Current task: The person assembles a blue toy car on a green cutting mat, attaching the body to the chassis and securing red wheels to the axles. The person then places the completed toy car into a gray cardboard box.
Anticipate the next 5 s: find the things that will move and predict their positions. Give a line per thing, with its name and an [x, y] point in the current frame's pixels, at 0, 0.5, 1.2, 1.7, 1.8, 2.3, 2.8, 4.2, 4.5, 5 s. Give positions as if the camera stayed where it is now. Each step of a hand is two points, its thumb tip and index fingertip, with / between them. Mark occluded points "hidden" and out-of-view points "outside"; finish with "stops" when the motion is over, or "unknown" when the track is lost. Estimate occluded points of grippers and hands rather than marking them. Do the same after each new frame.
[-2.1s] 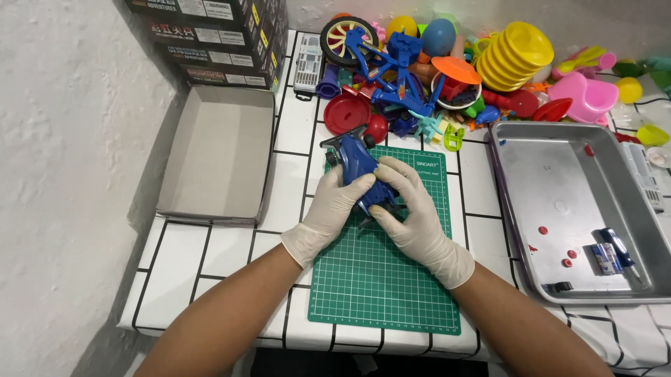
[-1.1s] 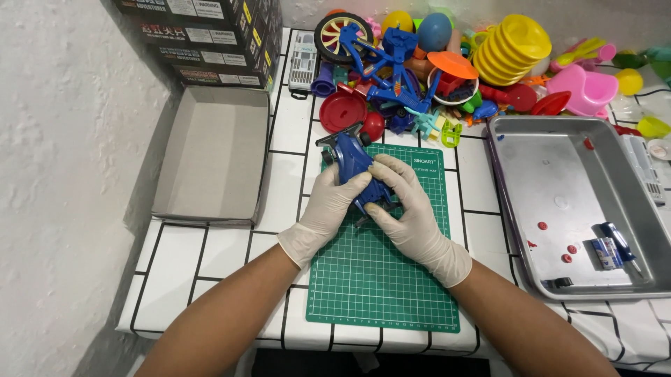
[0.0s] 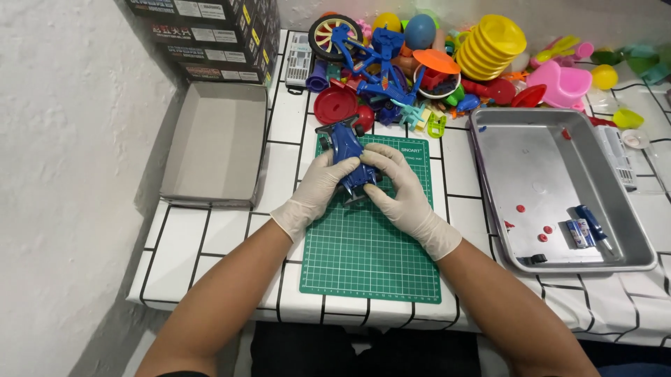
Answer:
blue toy car: [349, 158] [351, 161] [364, 171] [365, 175] [365, 176] [369, 186] [371, 188] [374, 195] stops
small red wheel: [547, 229] [547, 229] [547, 229] [548, 226] [549, 227] [426, 164] [416, 159] [408, 165] stops
left hand: [365, 156]/[360, 153] [367, 159]/[362, 154] [372, 175]/[372, 165] [373, 183]/[365, 163] [373, 185]/[366, 165] [377, 202]/[375, 176] [382, 205]/[385, 175] [382, 210]/[384, 189] stops
right hand: [363, 185]/[363, 154] [366, 187]/[365, 155] [550, 204]/[540, 212] [560, 233]/[549, 236] [562, 231]/[551, 236] [421, 166]/[427, 147] [410, 164]/[417, 148] [403, 167]/[408, 152] stops

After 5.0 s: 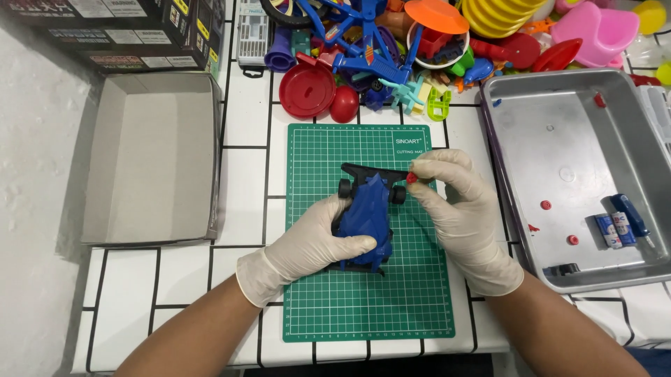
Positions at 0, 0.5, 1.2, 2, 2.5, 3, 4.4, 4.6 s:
blue toy car: [367, 219] [366, 218] [362, 216] [357, 210] [353, 205] [353, 205] [350, 197] [350, 189]
small red wheel: [411, 178] [410, 177] [406, 171] [393, 158] [388, 151] [388, 152] [382, 142] [373, 132]
small red wheel: [572, 240] [572, 240] [572, 240] [572, 240] [572, 240] [571, 239] [557, 205] [473, 206]
left hand: [377, 244]/[380, 207] [377, 243]/[380, 207] [376, 240]/[378, 206] [376, 229]/[373, 197] [370, 222]/[366, 193] [361, 219]/[363, 192] [360, 207]/[362, 178] [367, 193]/[361, 168]
right hand: [406, 184]/[414, 163] [408, 183]/[413, 164] [403, 187]/[410, 163] [407, 187]/[404, 173] [447, 182]/[453, 153] [590, 249]/[571, 243] [565, 213]/[565, 197] [475, 213]/[473, 193]

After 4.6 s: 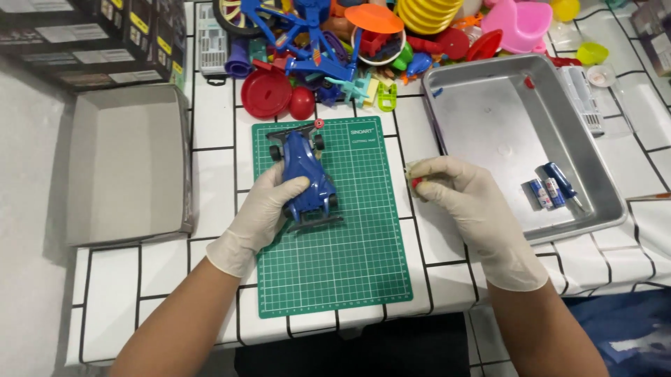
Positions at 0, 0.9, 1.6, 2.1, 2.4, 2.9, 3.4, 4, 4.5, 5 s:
small red wheel: [319, 124] [308, 118] [308, 118] [307, 118] [308, 119] [306, 120] stops
small red wheel: [416, 182] [344, 211] [341, 212] [340, 210] [345, 205] [341, 211] stops
left hand: [319, 177]/[314, 157] [315, 170]/[310, 158] [313, 169]/[308, 158] [311, 168]/[306, 157] [313, 169]/[307, 159] [313, 168]/[307, 159] [315, 168]/[309, 159] [315, 169]/[307, 158] [315, 168]/[307, 159] [310, 166]/[304, 157]
right hand: [414, 186]/[412, 170] [344, 219]/[339, 201] [342, 217]/[334, 200] [342, 216]/[335, 201] [348, 208]/[345, 195] [343, 211]/[335, 203] [343, 215]/[335, 195] [343, 216]/[332, 202] [342, 215]/[331, 199] [344, 214]/[340, 188]

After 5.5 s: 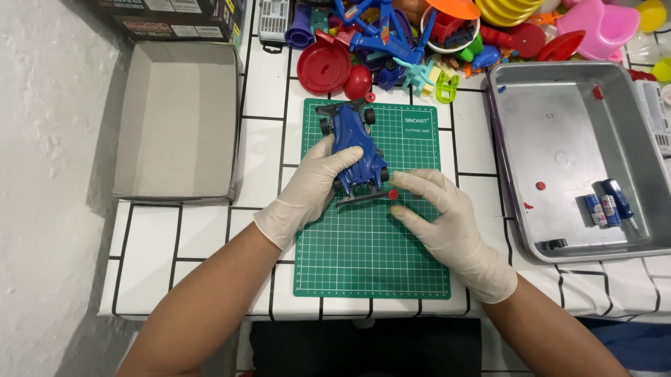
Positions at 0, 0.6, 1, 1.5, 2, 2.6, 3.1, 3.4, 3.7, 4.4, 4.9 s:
blue toy car: [354, 152] [356, 153] [357, 153] [359, 154] [358, 154] [358, 154] [371, 182] [380, 201] [381, 204] stops
small red wheel: [370, 97] [372, 98] [375, 99] [378, 99] [380, 100] [384, 102] [415, 142] [430, 172] [430, 174] [432, 182] hidden
small red wheel: [393, 195] [393, 197] [393, 197] [392, 200] [394, 201] [390, 203] [381, 243] [378, 266] stops
small red wheel: [540, 185] [540, 185] [540, 185] [540, 185] [540, 185] [537, 186] [512, 163] [438, 161] [413, 150] [388, 150] [387, 149]
left hand: [370, 147]/[362, 138] [372, 149]/[362, 138] [376, 152]/[364, 141] [379, 156]/[367, 142] [379, 156]/[367, 140] [366, 156]/[360, 136] [377, 185]/[380, 170] [392, 221]/[398, 190] stops
right hand: [390, 207]/[393, 178] [389, 203]/[387, 187] [386, 206]/[389, 188] [386, 209]/[387, 192] [451, 200]/[451, 177] [544, 186]/[537, 186] [511, 174]/[515, 158] [433, 171]/[433, 149] [408, 161]/[406, 135] [387, 154]/[380, 136] [388, 157]/[378, 141]

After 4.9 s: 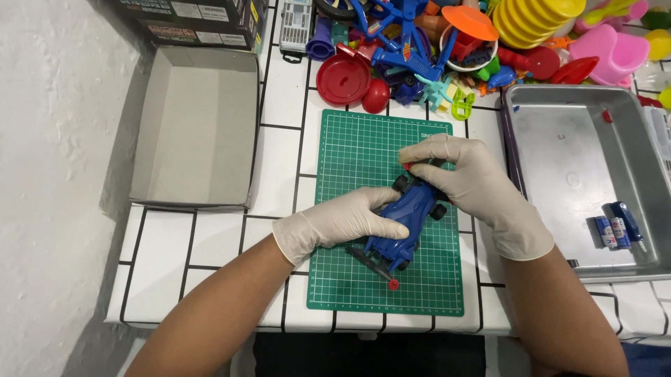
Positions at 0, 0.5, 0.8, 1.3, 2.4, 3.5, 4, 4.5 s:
blue toy car: [406, 221] [405, 221] [405, 222] [405, 222] [357, 146] [352, 138] stops
small red wheel: hidden hidden hidden hidden [367, 89] [342, 85] [335, 85] [334, 84]
small red wheel: [393, 284] [393, 285] [394, 284] [393, 284] [401, 187] [372, 197] [369, 191] [368, 191]
small red wheel: [407, 167] [408, 168] [407, 168] [409, 168] [314, 106] [299, 114] stops
left hand: [411, 242]/[417, 210] [413, 243]/[419, 214] [414, 243]/[418, 215] [413, 243]/[419, 215] [371, 140]/[360, 128] [366, 133]/[341, 111] stops
right hand: [409, 174]/[399, 158] [413, 169]/[399, 156] [413, 170]/[400, 161] [414, 174]/[400, 162] [402, 201]/[396, 178] [368, 205]/[365, 189] [368, 195]/[369, 176] [369, 196]/[366, 178]

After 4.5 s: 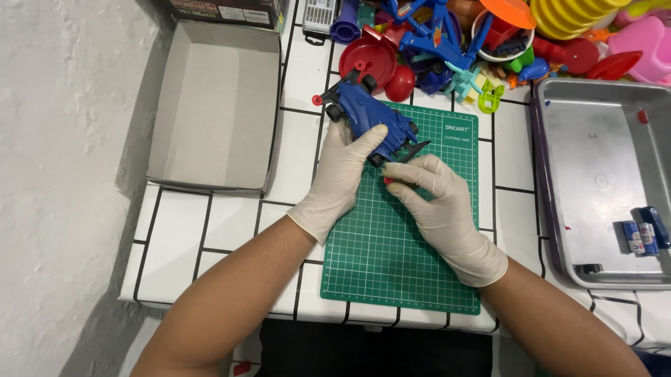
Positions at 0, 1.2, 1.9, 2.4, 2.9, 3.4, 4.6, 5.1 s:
blue toy car: [372, 120] [372, 120] [354, 110] [346, 105] [357, 111] stops
small red wheel: [360, 66] [360, 66] [335, 55] [326, 51] [341, 55] [339, 57] [346, 57] [348, 56]
small red wheel: [388, 180] hidden [367, 195] [369, 194] [385, 164] [380, 170] stops
small red wheel: [317, 99] [317, 99] [297, 96] [289, 93] [302, 95] [300, 95] [304, 92] [305, 91]
left hand: [388, 124]/[362, 95] [388, 126]/[360, 95] [373, 111]/[343, 86] [369, 104]/[336, 80] [381, 116]/[349, 89] stops
right hand: [389, 185]/[387, 167] [390, 182]/[385, 168] [388, 197]/[377, 186] [372, 202]/[368, 195] [386, 169]/[387, 167] [381, 173]/[381, 157] [381, 174]/[373, 157] [377, 188]/[378, 154]

